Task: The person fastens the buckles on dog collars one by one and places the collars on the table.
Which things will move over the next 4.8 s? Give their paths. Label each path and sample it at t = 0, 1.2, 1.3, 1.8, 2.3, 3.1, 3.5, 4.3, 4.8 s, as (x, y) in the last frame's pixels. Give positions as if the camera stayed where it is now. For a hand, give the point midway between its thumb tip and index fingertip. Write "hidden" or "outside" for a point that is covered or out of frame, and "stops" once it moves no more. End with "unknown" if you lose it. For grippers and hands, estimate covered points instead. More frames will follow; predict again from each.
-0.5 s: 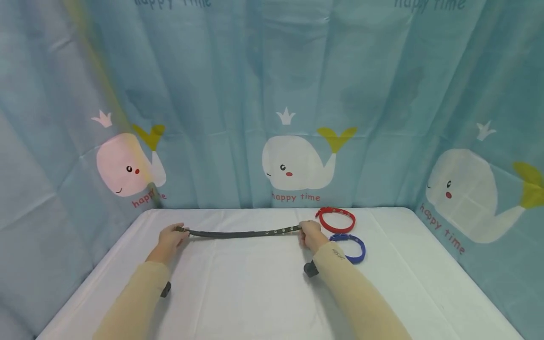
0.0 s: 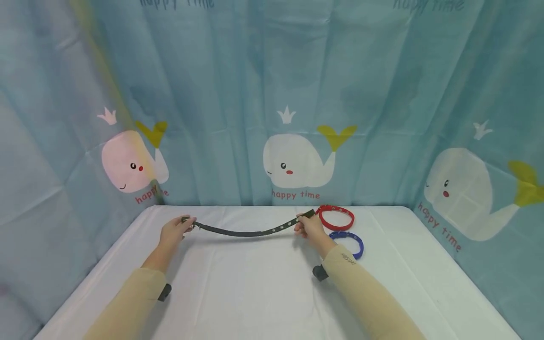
black dog collar: (247, 234) (260, 245) (262, 245) (268, 254) (274, 256) (278, 260) (277, 265) (273, 266) (272, 261)
left hand: (185, 217) (201, 210) (205, 210) (216, 215) (228, 213) (253, 218) (260, 229) (258, 219) (262, 219)
right hand: (293, 218) (306, 208) (306, 206) (298, 208) (293, 211) (278, 220) (274, 225) (279, 234) (279, 235)

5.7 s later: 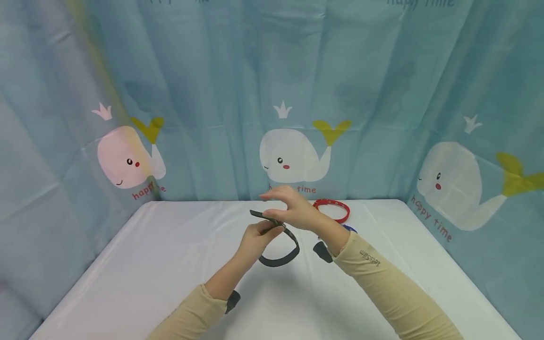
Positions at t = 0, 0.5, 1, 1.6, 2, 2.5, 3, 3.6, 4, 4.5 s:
black dog collar: (276, 263) (275, 269) (270, 265) (267, 262) (267, 265) (266, 258) (266, 257) (265, 262) stops
left hand: (278, 228) (279, 232) (266, 232) (268, 228) (266, 229) (266, 230) (268, 230) (267, 229) (266, 227) (262, 220)
right hand: (258, 208) (262, 204) (284, 192) (282, 200) (281, 201) (277, 215) (273, 226) stops

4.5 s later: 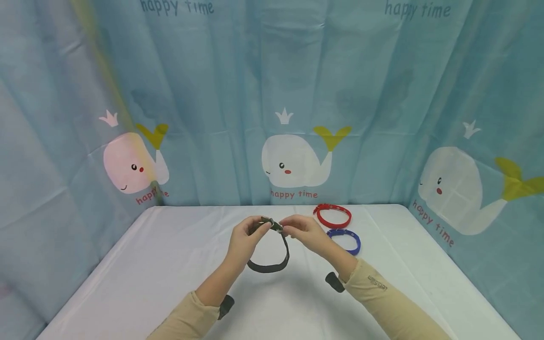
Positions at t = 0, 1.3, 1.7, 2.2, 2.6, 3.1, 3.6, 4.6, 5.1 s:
black dog collar: (269, 268) (266, 270) (268, 270) (267, 271) (267, 265) (262, 266) (260, 262) (261, 261) (263, 265)
left hand: (264, 223) (275, 236) (276, 239) (277, 242) (271, 238) (265, 243) (266, 239) (268, 239) (267, 245)
right hand: (275, 231) (269, 228) (274, 215) (267, 221) (276, 211) (275, 213) (270, 218) stops

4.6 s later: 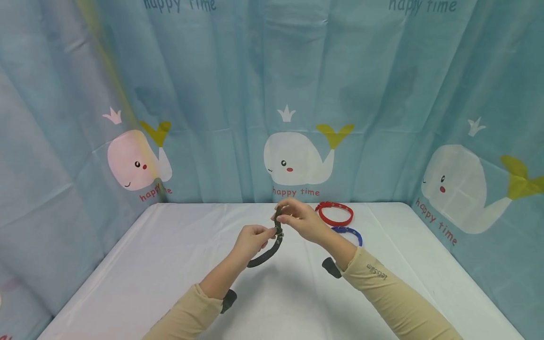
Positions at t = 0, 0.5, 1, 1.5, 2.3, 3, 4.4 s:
black dog collar: (263, 258) (264, 263) (263, 267) (268, 265) (266, 262) (267, 266) (310, 287)
left hand: (270, 237) (269, 243) (265, 238) (265, 231) (267, 233) (262, 230) (284, 256)
right hand: (271, 217) (272, 218) (271, 221) (275, 220) (278, 233) (273, 227) (321, 257)

